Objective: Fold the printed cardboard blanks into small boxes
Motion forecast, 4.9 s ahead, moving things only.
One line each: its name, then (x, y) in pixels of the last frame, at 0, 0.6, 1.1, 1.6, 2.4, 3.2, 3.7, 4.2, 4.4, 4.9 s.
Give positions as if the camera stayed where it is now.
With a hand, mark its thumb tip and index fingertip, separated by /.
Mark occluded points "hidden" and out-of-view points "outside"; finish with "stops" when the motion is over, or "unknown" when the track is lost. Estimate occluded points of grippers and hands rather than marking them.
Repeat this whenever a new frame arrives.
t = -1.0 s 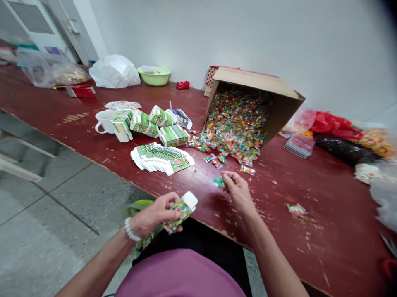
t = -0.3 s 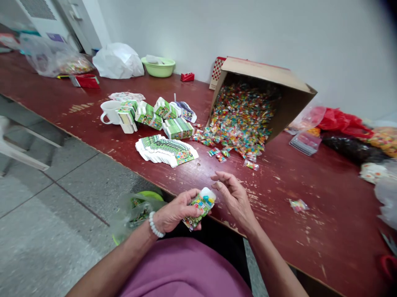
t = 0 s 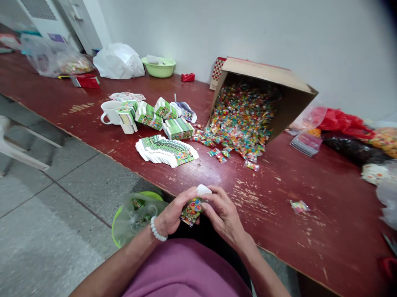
green printed candy box: (193, 208) (192, 205) (192, 211) (193, 210) (187, 220) hidden hidden hidden hidden hidden
clear plastic bag of finished boxes: (138, 218) (138, 218) (138, 218) (138, 218) (138, 218) (131, 228) (128, 233) (138, 215) stops
left hand: (201, 192)/(206, 195) (196, 188)/(200, 189) (194, 185)/(205, 187) (195, 183)/(210, 190) (194, 198)/(198, 201) unknown
right hand: (207, 203)/(203, 195) (202, 196)/(202, 196) (201, 199)/(201, 196) (199, 197)/(200, 199) (184, 230)/(189, 201) (192, 216)/(194, 198) (194, 214)/(194, 200) (209, 188)/(210, 183) (212, 188)/(213, 184) (214, 185)/(214, 181)

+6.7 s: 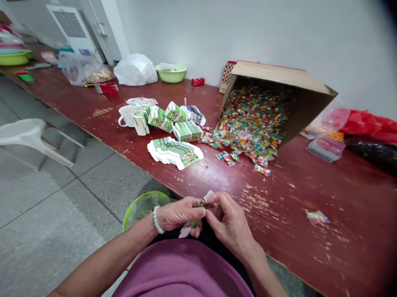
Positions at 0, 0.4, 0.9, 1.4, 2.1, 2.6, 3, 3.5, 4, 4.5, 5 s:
green printed candy box: (195, 216) (199, 217) (204, 205) (205, 196) (202, 212) (200, 211) (199, 211) (198, 213) (195, 228) (171, 225) (190, 199)
small red candy packet: (229, 161) (229, 161) (229, 161) (229, 161) (229, 161) (229, 161) (229, 161) (229, 161) (231, 159) (226, 179) (223, 183)
left hand: (206, 212)/(210, 224) (207, 237)/(208, 228) (213, 226)/(212, 219) (214, 206)/(212, 209) (208, 199)/(206, 194) (208, 199)/(202, 187) (202, 187)/(216, 195) (202, 187)/(216, 199) (201, 212)/(203, 211) (170, 232)/(176, 227) (197, 204)/(200, 194)
right hand: (209, 211)/(208, 208) (205, 223)/(209, 219) (211, 207)/(214, 212) (216, 195)/(213, 206) (214, 195)/(212, 200) (212, 198)/(210, 200) (209, 201)/(207, 203) (209, 200)/(206, 205) (228, 160)/(227, 156) (232, 175)/(229, 169) (224, 179)/(225, 184)

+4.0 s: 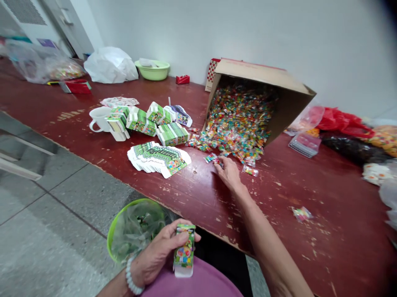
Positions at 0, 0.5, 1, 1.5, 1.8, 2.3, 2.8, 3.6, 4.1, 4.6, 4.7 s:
green printed candy box: (184, 247) (156, 246) (176, 214) (186, 224) (178, 223) (181, 227) (180, 231) (178, 231) (153, 230) (137, 225) hidden
small red candy packet: (219, 163) (215, 184) (212, 191) hidden hidden hidden hidden hidden hidden hidden hidden
left hand: (189, 231)/(192, 226) (155, 258)/(162, 249) (184, 221)/(188, 207) (195, 225)/(197, 218) (180, 201)/(191, 208) (183, 206)/(191, 208) (183, 204)/(194, 203) (183, 205)/(192, 204) (152, 209)/(160, 213) (127, 203)/(129, 197) (139, 192)/(141, 185)
right hand: (216, 164)/(216, 159) (221, 179)/(218, 173) (212, 186)/(215, 191) (198, 204)/(196, 194) (198, 213)/(193, 210) (191, 218)/(188, 220) (188, 222)/(186, 223) (173, 247)/(180, 214) (170, 253)/(176, 214) (182, 234)/(182, 218) (182, 233)/(181, 220)

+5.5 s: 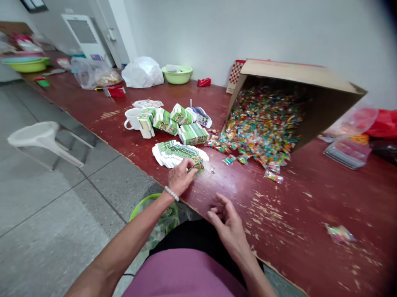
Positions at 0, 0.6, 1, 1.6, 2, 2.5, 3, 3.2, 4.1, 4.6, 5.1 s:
green printed candy box: (195, 164) (209, 228) (205, 220) (216, 212) (215, 222) (214, 227) (208, 227) (210, 223) (202, 190) (199, 192) (208, 211)
small teal and red candy packet: (229, 159) (229, 159) (229, 159) (229, 159) (229, 159) (229, 159) (229, 159) (229, 159) (226, 159) (220, 187) (223, 199)
left hand: (196, 171)/(193, 168) (218, 240)/(223, 244) (222, 229)/(219, 228) (218, 213)/(212, 191) (219, 213)/(217, 206) (220, 219)/(219, 212) (210, 198)/(222, 203) (211, 196)/(223, 201) (209, 187)/(203, 179) (201, 189)/(190, 186) (210, 214)/(208, 198)
right hand: (210, 211)/(215, 196) (217, 208)/(212, 195) (216, 213)/(218, 191) (225, 204)/(228, 194) (226, 206)/(222, 206) (223, 210)/(222, 203) (219, 212)/(219, 218) (218, 207)/(218, 211) (224, 164)/(224, 156) (226, 182)/(224, 178) (229, 199)/(224, 192)

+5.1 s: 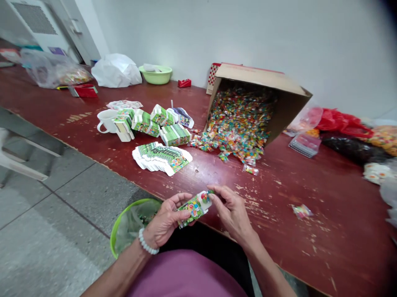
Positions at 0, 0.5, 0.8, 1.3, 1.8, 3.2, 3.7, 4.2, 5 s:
green printed candy box: (192, 210) (196, 221) (195, 219) (197, 218) (197, 220) (188, 218) (188, 217) (185, 220) (189, 220)
small teal and red candy packet: (206, 196) (202, 200) (204, 200) (204, 207) hidden hidden hidden hidden hidden
left hand: (194, 212)/(192, 198) (202, 227)/(206, 207) (203, 226)/(206, 208) (201, 226)/(207, 211) (201, 225)/(207, 213) (192, 193)/(203, 193) (190, 192)/(204, 202) (191, 197)/(201, 194) (191, 197)/(196, 198)
right hand: (211, 196)/(206, 190) (209, 198)/(206, 191) (212, 194)/(210, 194) (209, 203)/(205, 206) (206, 205)/(202, 206) (199, 207)/(195, 204) (194, 202)/(193, 203) (195, 205)/(192, 207) (183, 236)/(189, 201)

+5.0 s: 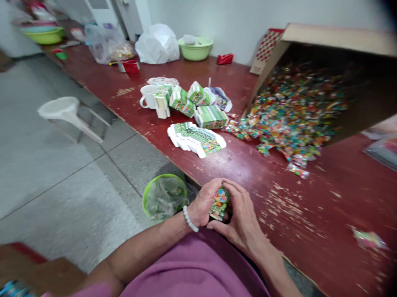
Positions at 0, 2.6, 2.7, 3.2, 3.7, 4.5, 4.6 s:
green printed candy box: (211, 144) (211, 144) (211, 144) (211, 144) (211, 144) (215, 147) (220, 159)
clear plastic bag of finished boxes: (166, 197) (159, 197) (159, 198) (157, 199) (166, 203) stops
left hand: (224, 182)/(229, 185) (145, 191)/(142, 189) (144, 192)/(141, 190) (152, 201)/(151, 198) (210, 155)/(204, 139) (214, 156)/(211, 153) (217, 164)/(213, 163)
right hand: (210, 217)/(221, 186) (210, 190)/(210, 183) (210, 191)/(210, 183) (211, 192)/(210, 186) (215, 192)/(211, 189) (227, 183)/(229, 175) (234, 177)/(238, 168)

